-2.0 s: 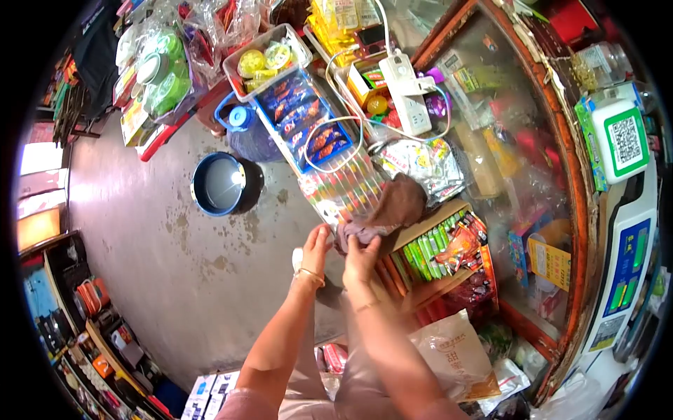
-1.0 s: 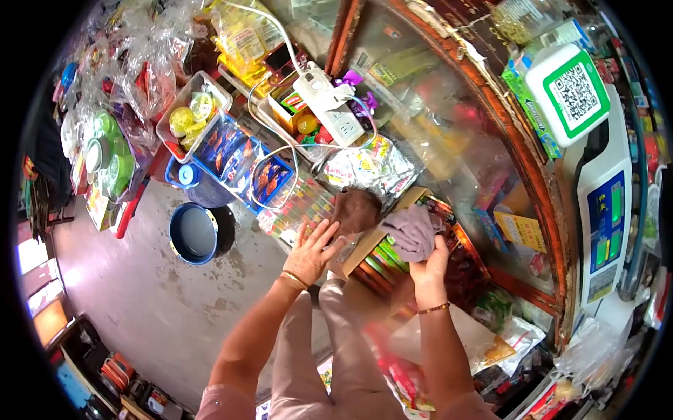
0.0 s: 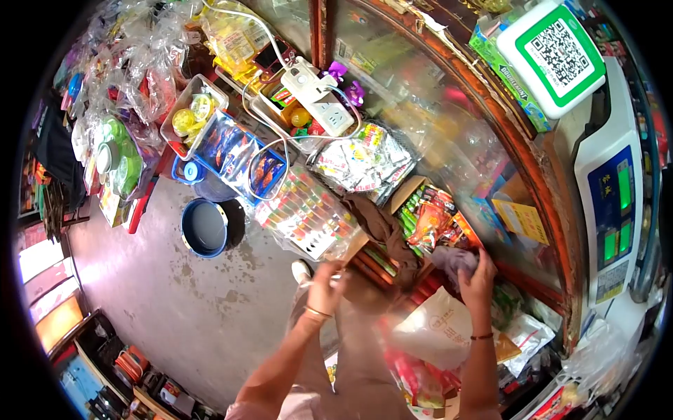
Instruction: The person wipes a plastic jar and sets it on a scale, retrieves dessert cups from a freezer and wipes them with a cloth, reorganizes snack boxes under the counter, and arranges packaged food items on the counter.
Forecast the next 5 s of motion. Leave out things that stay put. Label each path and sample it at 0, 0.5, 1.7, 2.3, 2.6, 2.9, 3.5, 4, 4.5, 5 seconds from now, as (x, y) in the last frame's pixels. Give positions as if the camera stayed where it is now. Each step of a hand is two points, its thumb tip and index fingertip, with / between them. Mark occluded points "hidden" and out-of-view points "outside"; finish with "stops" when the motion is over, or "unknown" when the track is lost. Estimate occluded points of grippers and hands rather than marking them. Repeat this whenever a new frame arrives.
mauve cloth: (453, 262) hidden (429, 266) stops
brown cloth: (383, 231) (382, 245) (397, 264) stops
clear pack of colorful candy sticks: (305, 215) (307, 214) (293, 212) (293, 212) (293, 212) (302, 218) (314, 225) (299, 236) (318, 238) (310, 235)
clear plastic bag with red print: hidden hidden (358, 188) (377, 185) (351, 178) stops
left hand: (347, 276)/(346, 266) (315, 224)/(313, 211) (343, 172)/(326, 154) (372, 200)/(357, 168) (269, 239)/(253, 231) (265, 228)/(282, 217) (306, 247)/(298, 235) (281, 256)/(279, 247) (287, 227)/(290, 215) (264, 238)/(262, 231)
right hand: (465, 265)/(480, 250) (408, 258)/(399, 253) (383, 180)/(379, 176) (407, 204)/(402, 197) (307, 198)/(311, 170) (278, 190)/(288, 171) (295, 205)/(313, 180) (301, 237)/(314, 208) (343, 250)/(351, 242) (357, 234)/(368, 211)

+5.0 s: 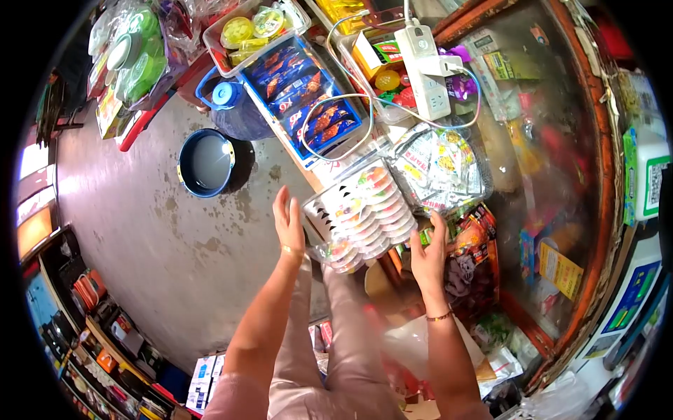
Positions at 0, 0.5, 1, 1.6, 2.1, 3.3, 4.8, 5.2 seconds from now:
clear pack of colorful candy sticks: (360, 215) (359, 213) (355, 212) (354, 200) (361, 199) (352, 160) stops
phone in dark red case: (390, 9) (390, 9) (390, 9) (390, 9) (390, 9) (390, 9) (390, 62) (389, 59)
thin white charging cable: (370, 100) (370, 100) (370, 100) (370, 100) (370, 100) (367, 98) (380, 84) (380, 84)
left hand: (296, 201)/(293, 191) (319, 224)/(321, 216) (334, 246)/(342, 238) (314, 232)/(314, 235) (347, 239)/(335, 221) (362, 72)/(362, 60) (375, 58)/(368, 60) (371, 47)/(373, 51)
right hand: (416, 232)/(435, 212) (414, 201)/(425, 183) (378, 188)/(404, 166) (379, 174)/(392, 147) (383, 186)/(398, 165) (415, 141)/(413, 142) (375, 51)/(388, 42) (374, 51)/(388, 42)

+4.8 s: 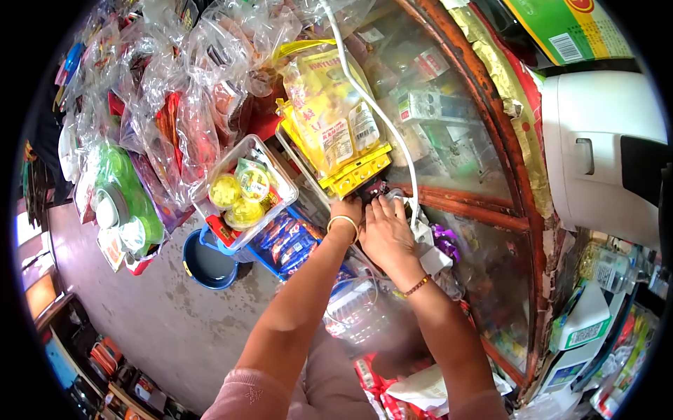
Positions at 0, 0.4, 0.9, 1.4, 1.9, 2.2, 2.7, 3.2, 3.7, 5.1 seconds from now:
phone in dark red case: (373, 190) (373, 192) (360, 198) (371, 241) (410, 309) (435, 323) (432, 332) (433, 325) (413, 315) (382, 339)
stack of yellow snack packets: (332, 118) (332, 118) (332, 118) (332, 118) (332, 118) (332, 118) (325, 121) (331, 131) (346, 161) (348, 165)
left hand: (360, 197)/(353, 192) (355, 186)/(357, 190) (345, 201)/(352, 201) (341, 256)/(347, 245) (357, 328)/(364, 305) (306, 181)/(297, 173) (290, 142)/(270, 125) (299, 169)/(307, 154) (314, 156)/(318, 148) (352, 335)/(361, 290)
right hand: (363, 225)/(373, 205) (363, 227)/(374, 206) (359, 231)/(375, 206) (385, 250)/(376, 231) (450, 304)/(401, 267) (474, 310)/(428, 289) (474, 326)/(435, 296) (471, 320)/(431, 293) (458, 313)/(409, 280) (416, 334)/(387, 319)

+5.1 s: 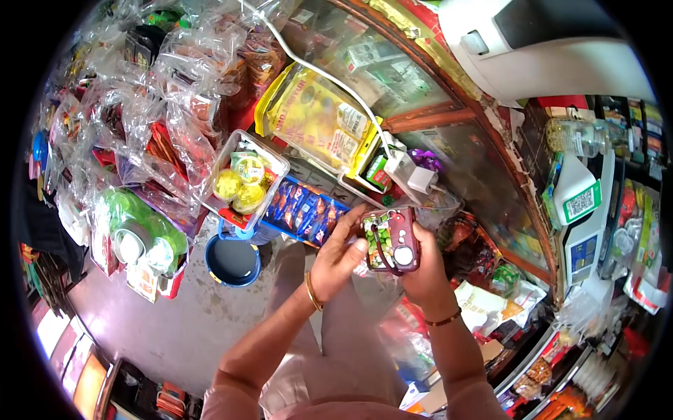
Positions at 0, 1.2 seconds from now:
phone in dark red case: (390, 239) outside
left hand: (363, 239)/(360, 207) outside
right hand: (415, 225)/(388, 220) outside

